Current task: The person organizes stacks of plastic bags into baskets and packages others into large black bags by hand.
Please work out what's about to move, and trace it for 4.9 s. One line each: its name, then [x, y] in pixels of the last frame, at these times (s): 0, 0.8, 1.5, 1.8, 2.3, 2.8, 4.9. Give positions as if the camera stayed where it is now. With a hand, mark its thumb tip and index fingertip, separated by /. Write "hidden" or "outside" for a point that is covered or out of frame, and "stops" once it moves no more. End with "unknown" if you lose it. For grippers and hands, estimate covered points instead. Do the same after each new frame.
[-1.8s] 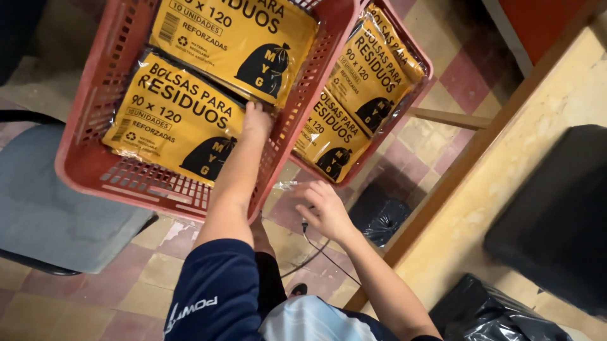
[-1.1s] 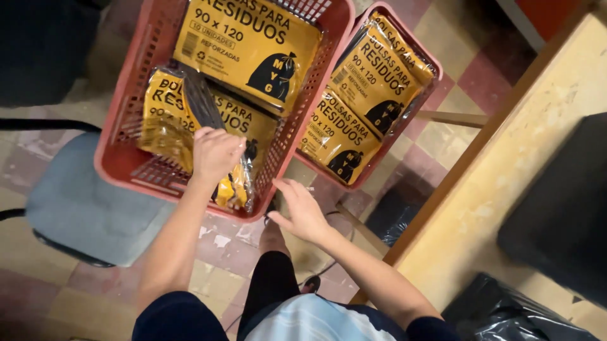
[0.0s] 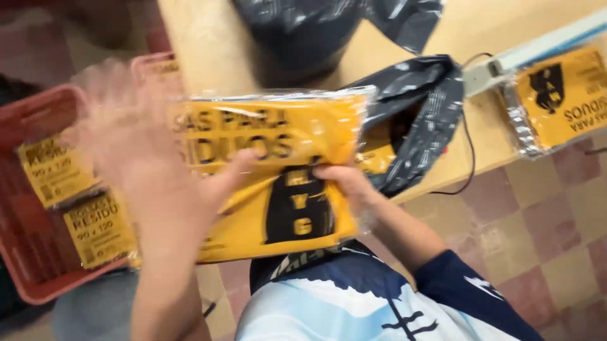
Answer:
yellow trash bag packs: [261, 175] [389, 133] [386, 124] stops
yellow trash bag packs: [100, 227] [100, 227] [100, 227] [100, 227] [85, 223] [81, 223] [243, 332]
left hand: [270, 151]/[190, 82] [338, 161]/[314, 140] [101, 242]/[92, 247] [81, 236]/[69, 241] [93, 240]/[76, 251] [93, 250]/[99, 264] outside
right hand: [312, 174]/[303, 157] [418, 106]/[436, 77] [218, 162]/[217, 136] [172, 165]/[179, 157] [99, 221]/[84, 212] [121, 237]/[108, 231] [322, 211]/[316, 207]

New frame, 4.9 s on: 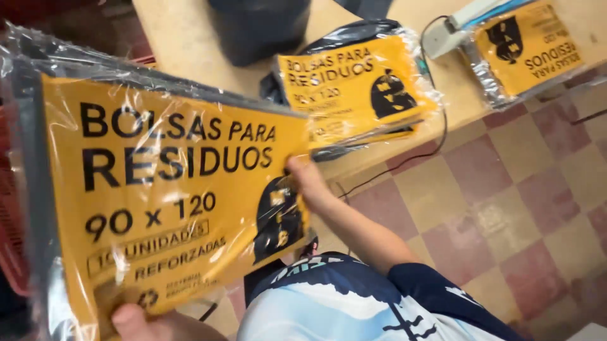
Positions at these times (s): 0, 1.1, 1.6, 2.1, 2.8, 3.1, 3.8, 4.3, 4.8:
yellow trash bag packs: [171, 199] [228, 185] [227, 188] [229, 185] [271, 172] [262, 188] [258, 179] [260, 183] [260, 183]
left hand: [107, 327]/[97, 294] [190, 222]/[193, 219] [194, 207]/[188, 205] [206, 194]/[189, 193] [256, 193]/[239, 195] [211, 201]/[192, 206] [258, 175]/[238, 155] [266, 177]/[241, 155] [288, 132]/[279, 121]
right hand: [281, 153]/[278, 153] [279, 154]/[281, 155] [440, 101]/[430, 107] [346, 139]/[337, 134] [330, 132]/[328, 138] [315, 168]/[311, 160] [272, 201]/[263, 158] [271, 201]/[263, 156] [299, 148]/[302, 128]

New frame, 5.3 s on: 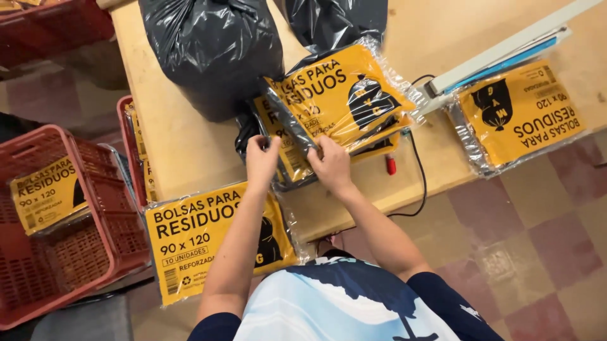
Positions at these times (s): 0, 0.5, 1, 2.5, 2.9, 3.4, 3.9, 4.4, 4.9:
yellow trash bag packs: [341, 104] [324, 116] [195, 230] [214, 241] [214, 241] [214, 241] [214, 241] hidden hidden
yellow trash bag packs: hidden [357, 118] [357, 118] [357, 118] [357, 118] [335, 127] [326, 152] [222, 248] [228, 245]
left hand: [280, 138]/[265, 137] [310, 120]/[294, 104] [149, 251]/[131, 189] [223, 238]/[202, 215] [226, 239]/[206, 216] [266, 180]/[256, 167] [260, 160]/[255, 165] [148, 275]/[140, 269] [168, 259]/[166, 250]
right hand: [308, 150]/[314, 151] [336, 136]/[339, 126] [257, 173]/[265, 159] [217, 263]/[209, 218] [214, 259]/[210, 214] [355, 120]/[375, 109] [358, 143]/[364, 142] [282, 235]/[291, 233] [244, 235]/[265, 219]

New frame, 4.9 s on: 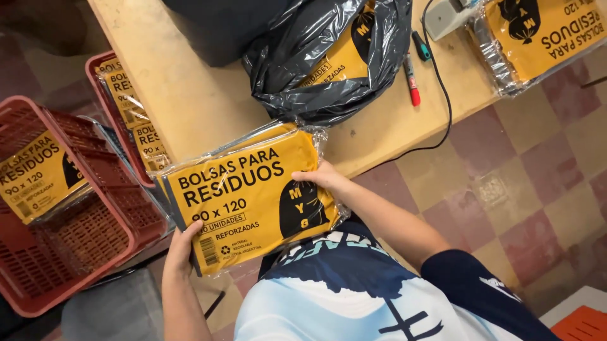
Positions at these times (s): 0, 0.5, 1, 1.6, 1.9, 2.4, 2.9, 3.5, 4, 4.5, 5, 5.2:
yellow trash bag packs: [251, 201] [250, 197] [256, 200] [250, 199] [270, 224] [283, 103] [378, 85] [372, 65] [346, 49] [337, 64] [320, 52] [330, 49]
open black plastic bag: [327, 62] [327, 62] [327, 62] [327, 62] [327, 62] [327, 62] [327, 62] [268, 67] [274, 102] [316, 97] [287, 83] [285, 85]
left hand: [205, 217]/[198, 210] [206, 215]/[193, 213] [193, 276]/[208, 247] [244, 240]/[247, 223] [276, 258]/[281, 239] [262, 140]/[234, 131] outside/[350, 20] [284, 81]/[282, 79] [336, 141]/[333, 144] [333, 143]/[342, 143] [411, 24]/[387, 31] [402, 19]/[382, 30]
right hand: [283, 181]/[297, 165] [279, 179]/[299, 175] [251, 153]/[255, 146] [222, 182]/[228, 159] [271, 204]/[246, 200] [389, 98]/[340, 64] [407, 99]/[395, 98] [409, 66]/[396, 70] [367, 64]/[364, 66] [356, 103]/[352, 123] [379, 112]/[384, 106] [390, 98]/[394, 86]

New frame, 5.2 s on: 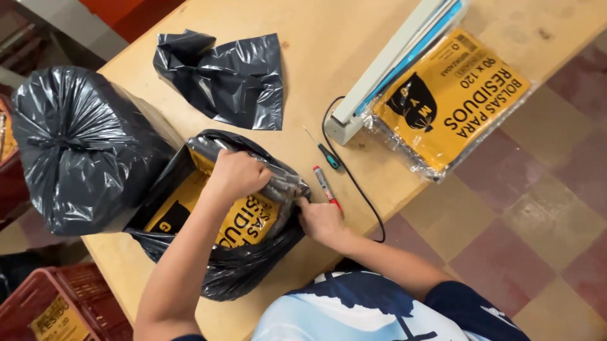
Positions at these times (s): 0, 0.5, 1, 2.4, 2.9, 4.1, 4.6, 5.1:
yellow trash bag packs: [220, 204] [218, 199] [209, 208] [199, 213] [207, 226] [207, 226] [237, 206] [233, 223]
open black plastic bag: [218, 218] [217, 221] [213, 215] [217, 199] [238, 201] [212, 194] [250, 202] [253, 207]
left hand: [265, 172]/[260, 176] [281, 174]/[277, 169] [262, 188]/[258, 192] [300, 199]/[283, 166] [135, 273]/[139, 270] [194, 237]/[218, 246] [311, 203]/[309, 184] [225, 226]/[209, 204]
right hand: [302, 218]/[304, 204] [293, 205]/[305, 189] [300, 189]/[300, 175] [266, 169]/[259, 149] [235, 139]/[233, 135] [274, 213]/[278, 216] [321, 202]/[310, 207] [256, 206]/[223, 175]

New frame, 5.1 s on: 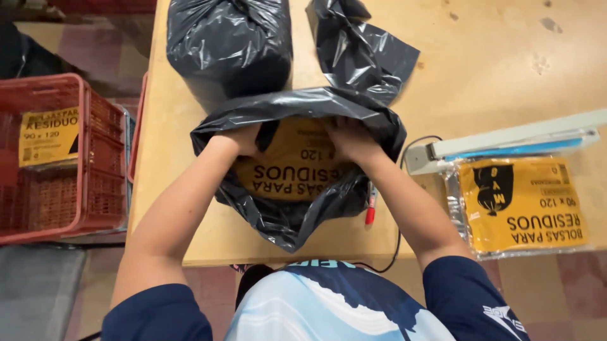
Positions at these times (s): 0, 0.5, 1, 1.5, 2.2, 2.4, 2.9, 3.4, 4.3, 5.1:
yellow trash bag packs: [49, 137] [49, 137] [49, 137] [49, 137] [59, 128] [42, 121] outside [183, 198] [199, 196] [199, 196]
open black plastic bag: [299, 166] [325, 160] [347, 152] stops
left hand: [294, 160]/[292, 133] [279, 156]/[276, 130] [73, 222]/[75, 217] [78, 166]/[81, 171] [100, 143]/[108, 147] [60, 129]/[65, 130] outside [142, 264]/[142, 259] [82, 167]/[92, 170] [106, 138]/[111, 141]
right hand: [327, 164]/[321, 120] [335, 160]/[328, 132] [157, 260]/[146, 245] [153, 144]/[164, 123] [157, 148]/[161, 123] [155, 147]/[162, 125] [80, 132]/[72, 143] [210, 240]/[221, 238] [42, 168]/[50, 165] [72, 144]/[74, 143]

